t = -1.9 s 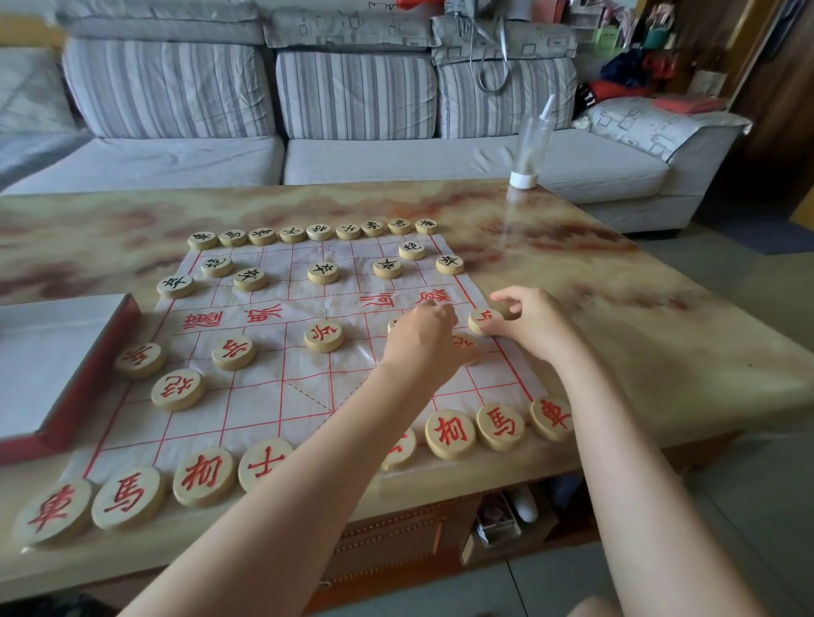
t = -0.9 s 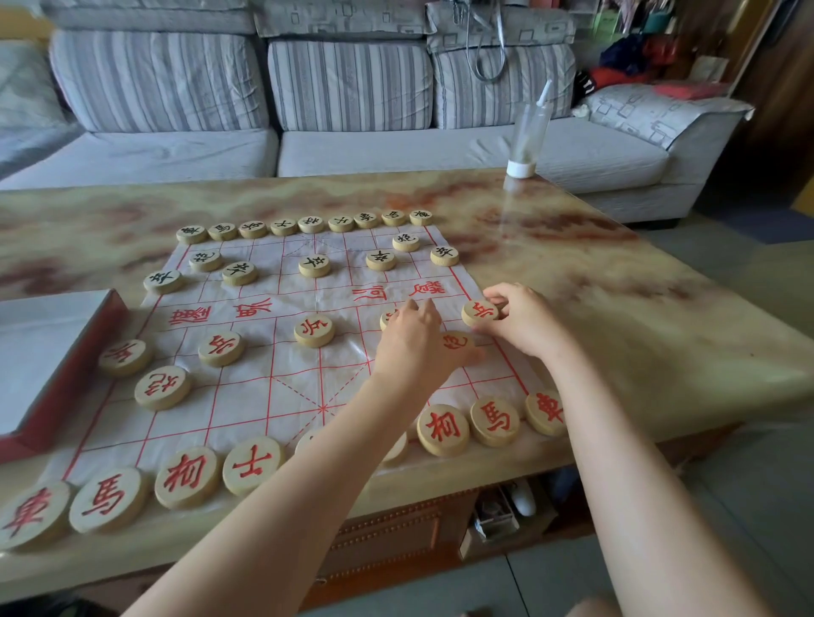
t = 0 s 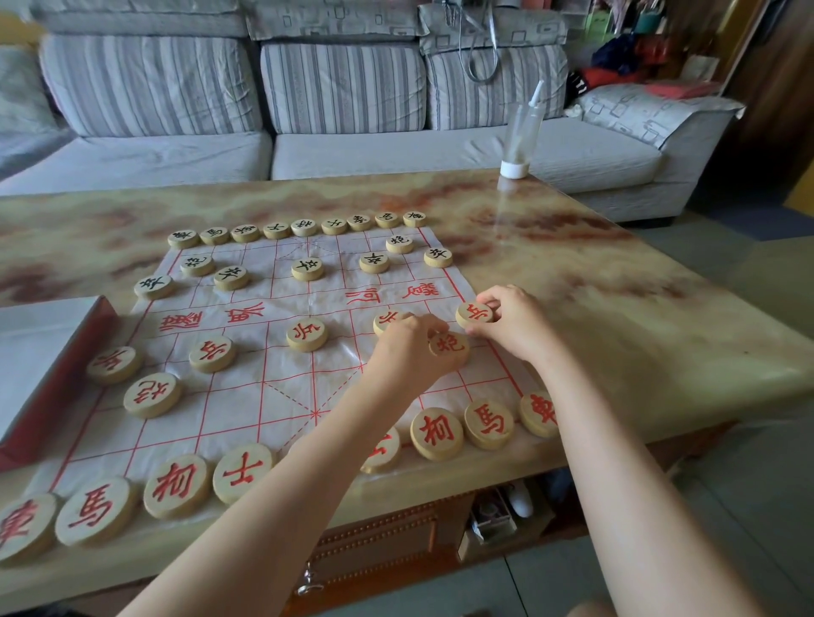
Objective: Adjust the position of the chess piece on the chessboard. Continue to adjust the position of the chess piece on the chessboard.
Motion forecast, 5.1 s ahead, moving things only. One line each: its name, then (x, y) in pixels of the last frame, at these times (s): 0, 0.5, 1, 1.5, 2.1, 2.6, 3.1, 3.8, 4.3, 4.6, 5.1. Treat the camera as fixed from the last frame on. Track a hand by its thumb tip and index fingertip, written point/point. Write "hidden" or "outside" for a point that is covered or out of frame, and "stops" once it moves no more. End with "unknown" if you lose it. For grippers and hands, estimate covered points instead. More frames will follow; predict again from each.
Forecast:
left hand: (468, 351)/(445, 321) (467, 351)/(446, 319) (468, 351)/(443, 315) (305, 340)/(309, 315) (309, 336)/(335, 305) (326, 345)/(325, 312) (326, 347)/(321, 308) (323, 350)/(317, 314) (323, 349)/(315, 312) (289, 338)/(288, 310) (129, 374)/(135, 352)
right hand: (464, 328)/(474, 303) (464, 330)/(472, 306) (462, 330)/(475, 306) (381, 321)/(397, 294) (373, 331)/(395, 308) (370, 334)/(398, 303) (379, 338)/(389, 300) (389, 340)/(381, 300) (380, 338)/(381, 301) (329, 327)/(326, 296) (208, 352)/(216, 314)

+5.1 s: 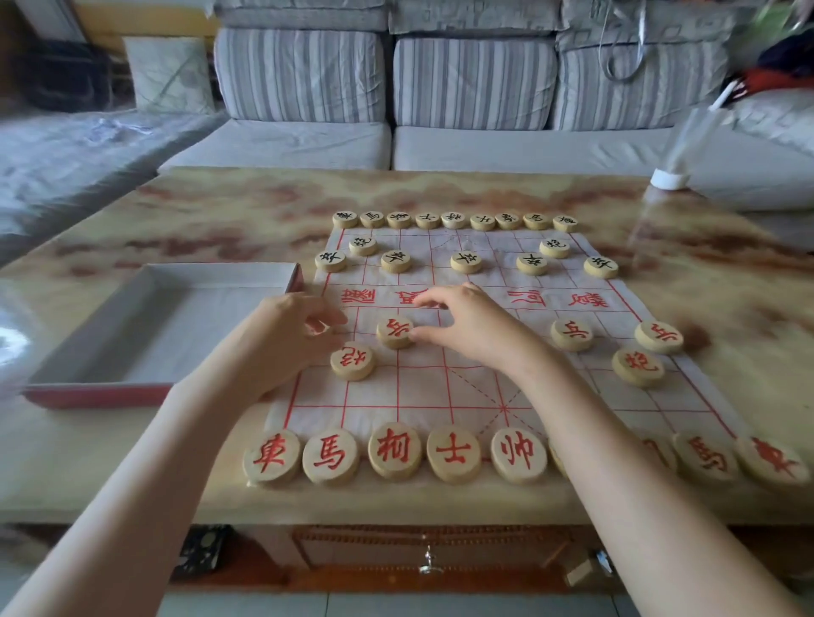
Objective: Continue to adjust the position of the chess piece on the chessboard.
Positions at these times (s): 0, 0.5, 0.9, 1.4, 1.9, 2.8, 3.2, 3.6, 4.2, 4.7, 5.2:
left hand: (343, 339)/(345, 320) (372, 360)/(344, 334) (377, 368)/(356, 343) (377, 370)/(351, 331) (363, 376)/(367, 336) (360, 379)/(364, 334) (339, 352)/(339, 313) (276, 299)/(289, 285) (268, 291)/(281, 278) (267, 294)/(280, 281) (279, 283)/(292, 273)
right hand: (408, 331)/(408, 295) (393, 345)/(376, 306) (383, 346)/(381, 309) (382, 343)/(382, 301) (381, 340)/(383, 306) (382, 341)/(387, 309) (370, 334)/(375, 297) (300, 332)/(332, 299) (293, 342)/(318, 304) (302, 347)/(307, 304) (306, 346)/(305, 304)

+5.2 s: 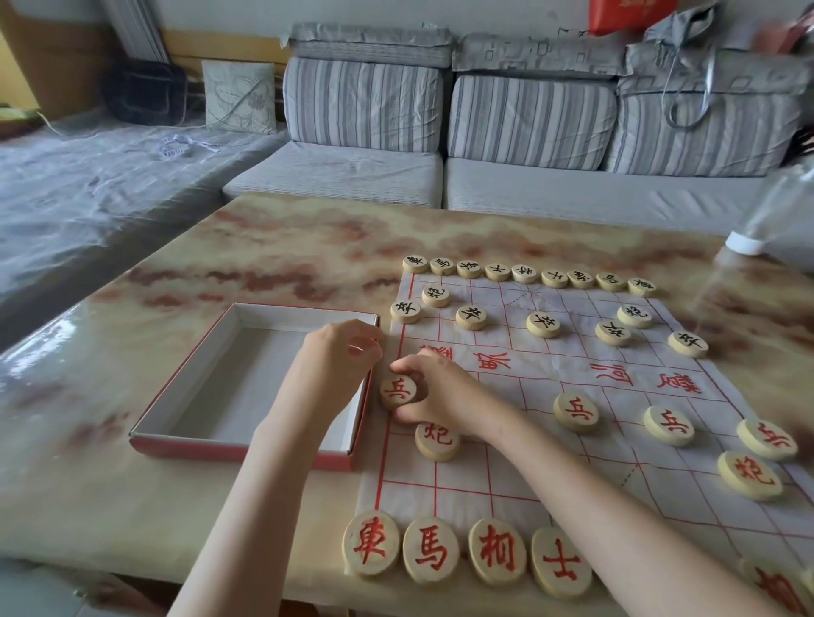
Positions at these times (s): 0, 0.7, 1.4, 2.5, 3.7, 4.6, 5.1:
left hand: (374, 347)/(386, 336) (400, 315)/(412, 294) (432, 314)/(407, 281) (426, 319)/(412, 306) (575, 321)/(526, 295) (561, 332)/(539, 310) (560, 332)/(535, 311)
right hand: (390, 410)/(388, 362) (490, 318)/(464, 293) (456, 316)/(477, 288) (465, 322)/(478, 306) (602, 336)/(609, 313) stops

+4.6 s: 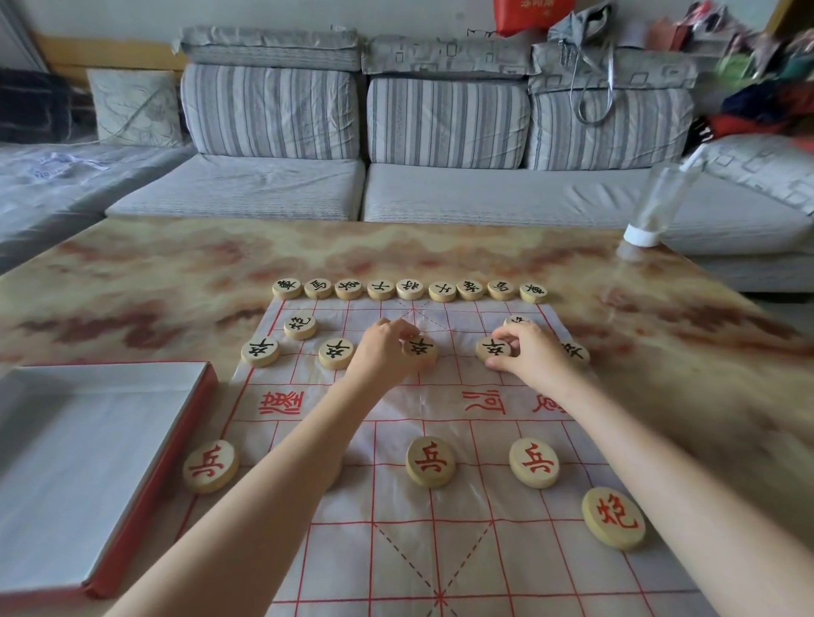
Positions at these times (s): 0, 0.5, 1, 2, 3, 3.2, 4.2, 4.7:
left hand: (434, 357)/(415, 331) (434, 357)/(411, 333) (469, 339)/(461, 319) (544, 322)/(513, 302) (530, 341)/(517, 314) stops
right hand: (484, 359)/(491, 330) (485, 359)/(491, 331) (561, 349)/(582, 334) (563, 368)/(564, 322) (555, 366)/(568, 339) (557, 365)/(569, 338) stops

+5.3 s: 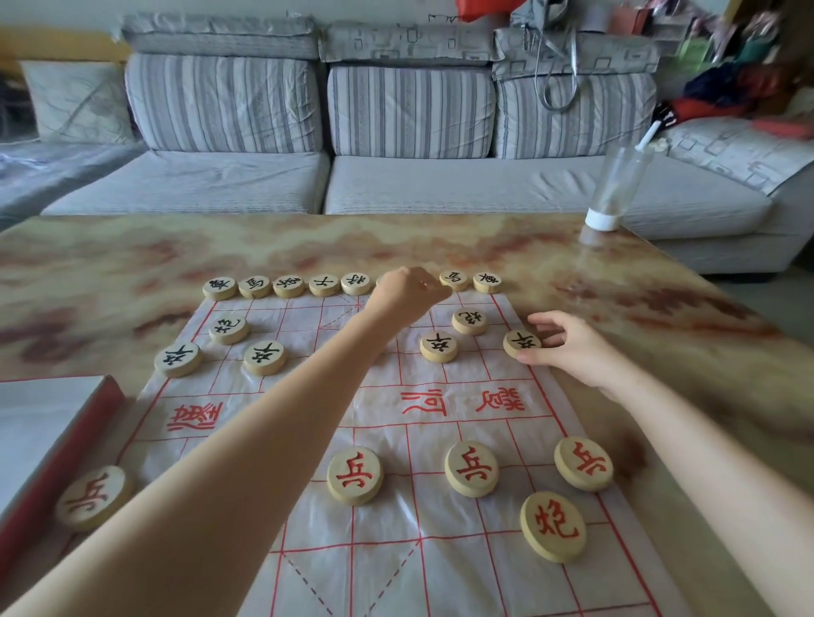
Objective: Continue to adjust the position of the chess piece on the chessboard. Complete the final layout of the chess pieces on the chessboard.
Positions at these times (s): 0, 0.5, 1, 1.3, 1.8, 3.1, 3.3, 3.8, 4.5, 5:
black cannon chess piece: (229, 329) (229, 329) (229, 329) (226, 328) (235, 328) (246, 332) stops
left hand: (451, 288)/(436, 285) (371, 314)/(375, 310) (172, 305)/(193, 295) (170, 308)/(185, 285) (209, 289)/(227, 271) (228, 291)/(218, 278) (229, 291)/(219, 277) (225, 287)/(218, 260) (270, 289)/(260, 271) (248, 299)/(264, 272)
right hand: (514, 356)/(523, 318) (468, 325)/(477, 298) (270, 324)/(285, 308) (201, 326)/(245, 303) (197, 338)/(245, 315) (223, 341)/(234, 309) (223, 340)/(234, 308) (245, 312)/(258, 286) (262, 288)/(291, 275) (291, 293)/(279, 267)

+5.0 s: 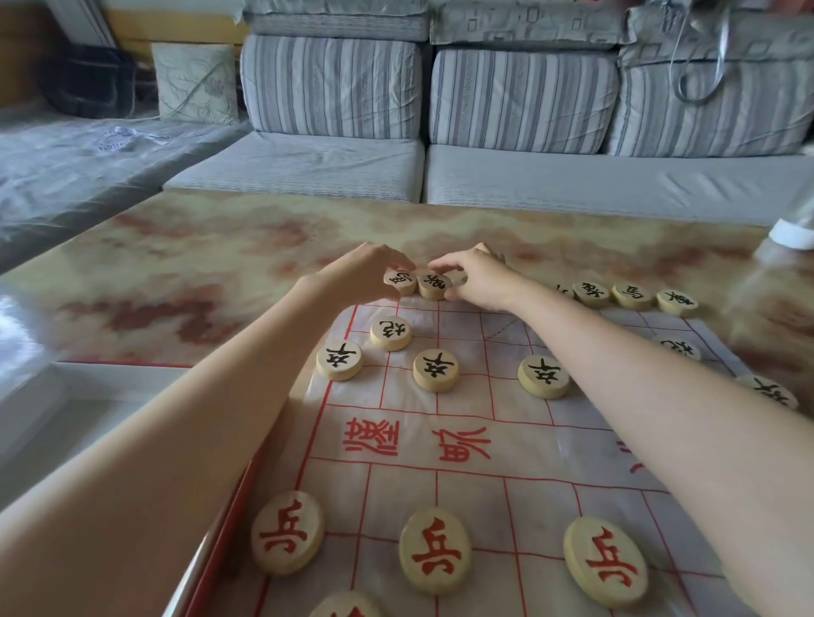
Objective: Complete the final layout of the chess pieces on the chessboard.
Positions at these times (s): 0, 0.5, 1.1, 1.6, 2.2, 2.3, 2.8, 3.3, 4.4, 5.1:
left hand: (396, 295)/(412, 266) (416, 288)/(406, 267) (417, 286)/(405, 270) (459, 291)/(453, 262) (486, 293)/(483, 271) (489, 292)/(483, 274) (487, 293)/(478, 272) (504, 292)/(481, 265) (481, 291)/(483, 267) (491, 290)/(476, 268)
right hand: (442, 293)/(427, 261) (435, 287)/(435, 264) (433, 286)/(436, 264) (516, 300)/(510, 269) (510, 297)/(508, 270) (516, 299)/(508, 272) (500, 293)/(507, 274) (506, 290)/(512, 271) (503, 293)/(507, 275) (503, 293)/(509, 264)

